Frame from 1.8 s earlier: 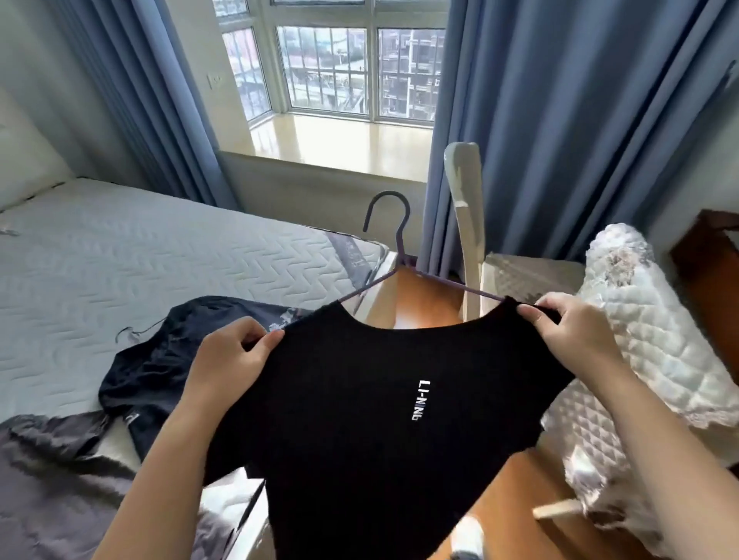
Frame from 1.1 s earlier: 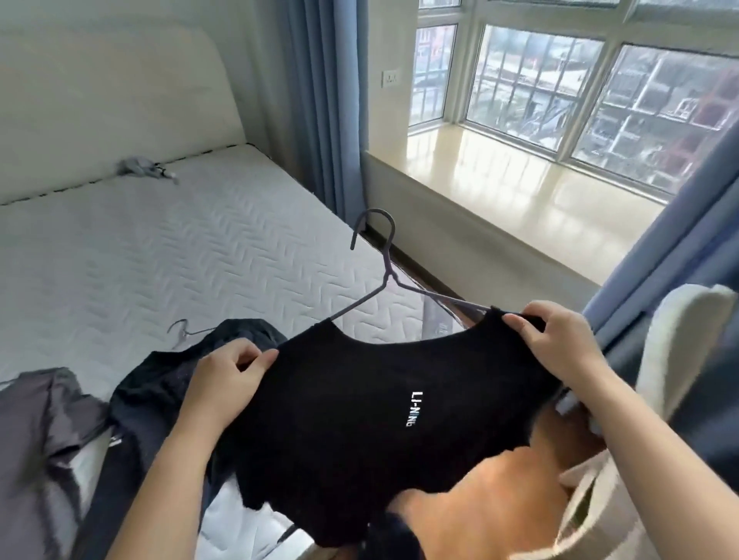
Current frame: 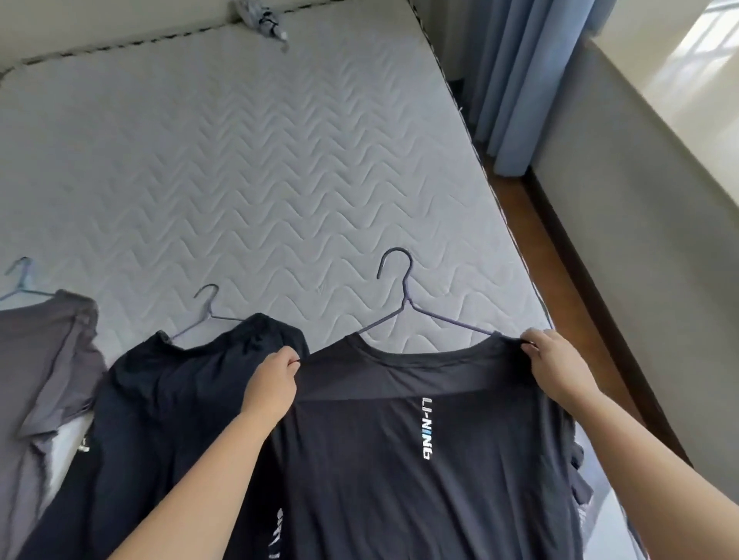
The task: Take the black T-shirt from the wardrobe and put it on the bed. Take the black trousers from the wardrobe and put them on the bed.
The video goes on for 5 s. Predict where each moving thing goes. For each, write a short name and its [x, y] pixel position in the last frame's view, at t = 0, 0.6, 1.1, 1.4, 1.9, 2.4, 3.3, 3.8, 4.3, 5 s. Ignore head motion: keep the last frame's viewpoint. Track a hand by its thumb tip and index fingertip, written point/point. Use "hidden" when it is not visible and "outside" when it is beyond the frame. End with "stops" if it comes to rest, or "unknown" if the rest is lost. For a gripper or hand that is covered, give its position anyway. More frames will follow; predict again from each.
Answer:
black T-shirt on purple hanger: [430, 485] [415, 401] [414, 409] [415, 426] [423, 469] [423, 469] [423, 469] [423, 469] hidden hidden
left hand: [291, 358]/[292, 368] [318, 297]/[321, 299] [323, 299]/[325, 298] [324, 324]/[317, 312] [314, 535]/[326, 539] outside outside unknown
right hand: [528, 343]/[523, 341] [481, 277]/[479, 276] [477, 287]/[478, 283] [485, 324]/[486, 308] [519, 530]/[515, 510] outside outside outside outside outside

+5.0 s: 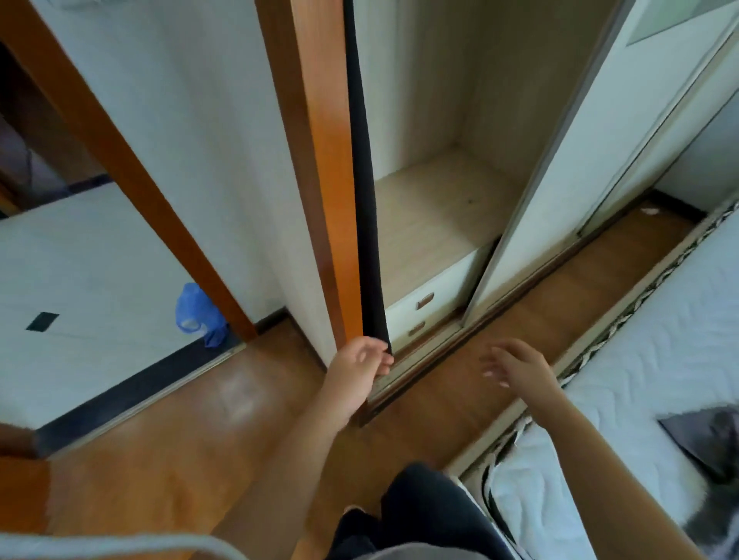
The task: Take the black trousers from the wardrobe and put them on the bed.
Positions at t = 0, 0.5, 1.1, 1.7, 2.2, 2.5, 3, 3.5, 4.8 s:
black trousers on blue hanger: [365, 196] [365, 196] [365, 196] outside outside outside outside [562, 132] outside
left hand: [382, 345]/[393, 347] [454, 68]/[461, 58] outside outside outside outside outside outside unknown
right hand: [491, 349]/[482, 347] [474, 68]/[467, 63] outside outside outside outside outside outside unknown

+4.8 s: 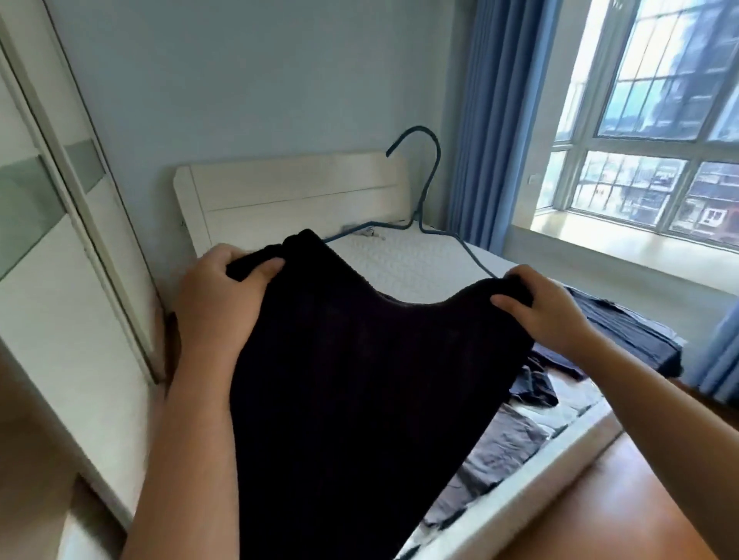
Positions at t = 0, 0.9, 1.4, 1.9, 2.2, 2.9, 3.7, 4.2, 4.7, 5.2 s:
black trousers on blue hanger: [358, 439] outside outside [660, 293] [604, 271] [524, 251] [464, 327] [444, 340] [441, 341] [473, 340]
left hand: [279, 251]/[261, 258] [737, 322]/[727, 329] [674, 284]/[668, 288] [609, 219]/[603, 226] [551, 200]/[544, 208] [473, 194]/[467, 199] [421, 290]/[419, 294] [403, 309]/[402, 311] [396, 308]/[394, 308] [434, 302]/[432, 303]
right hand: [489, 295]/[498, 284] outside outside [682, 214]/[680, 208] [607, 193]/[605, 189] [515, 185]/[512, 182] [461, 275]/[459, 273] [447, 291]/[444, 290] [440, 291]/[436, 288] [479, 290]/[475, 290]

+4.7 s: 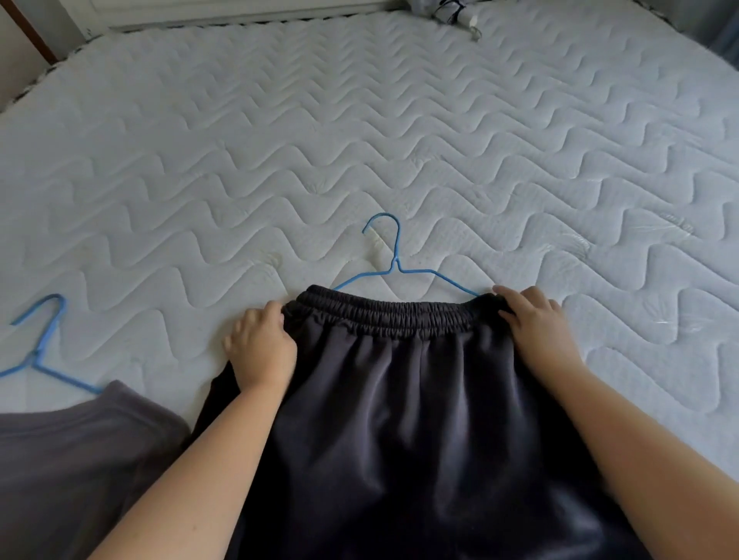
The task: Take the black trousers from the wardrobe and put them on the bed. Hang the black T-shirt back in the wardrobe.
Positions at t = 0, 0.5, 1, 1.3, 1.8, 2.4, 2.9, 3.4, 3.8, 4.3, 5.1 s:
black trousers on blue hanger: [410, 468] outside stops
left hand: [269, 323]/[271, 315] outside/[207, 544] unknown
right hand: [503, 309]/[496, 285] outside/[680, 548] unknown

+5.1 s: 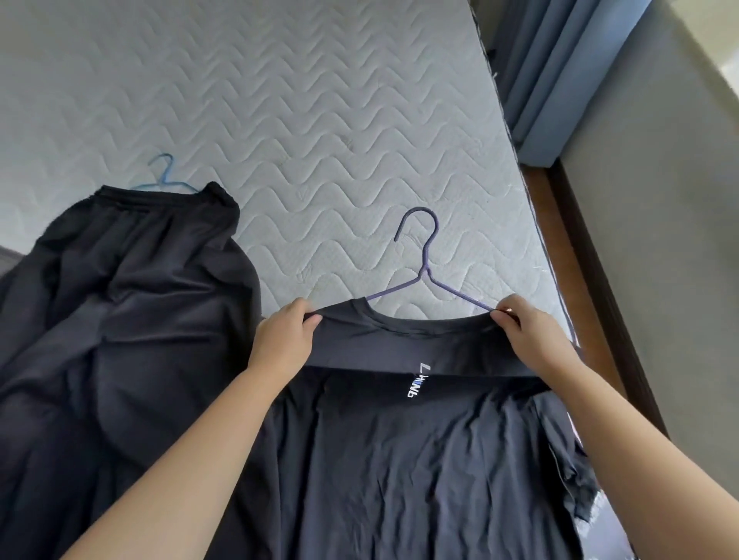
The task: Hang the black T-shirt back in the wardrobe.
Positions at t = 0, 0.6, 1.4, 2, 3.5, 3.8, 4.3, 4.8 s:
black T-shirt on purple hanger: [421, 445] outside hidden hidden hidden hidden hidden hidden
left hand: [315, 309]/[310, 311] outside unknown
right hand: [494, 309]/[495, 314] outside unknown

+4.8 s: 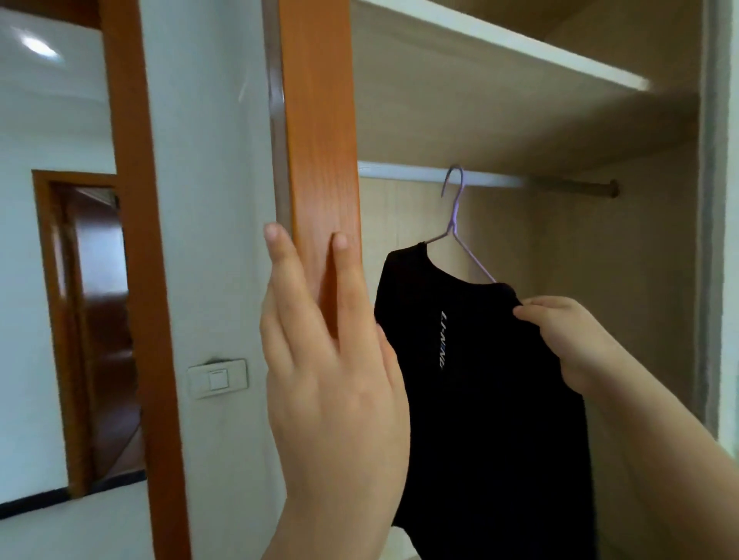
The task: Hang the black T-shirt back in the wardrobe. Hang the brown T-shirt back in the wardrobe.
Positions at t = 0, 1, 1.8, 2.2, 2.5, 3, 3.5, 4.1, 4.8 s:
black T-shirt on purple hanger: [491, 421] [412, 357] [415, 397] [414, 468] [414, 468] [414, 468] hidden hidden hidden
left hand: [367, 326]/[331, 246] [366, 269]/[329, 177] [366, 277]/[332, 187] [355, 419]/[334, 351] outside unknown
right hand: [513, 314]/[506, 330] [368, 234]/[378, 235] [349, 259]/[354, 267] [410, 378]/[406, 382] outside unknown

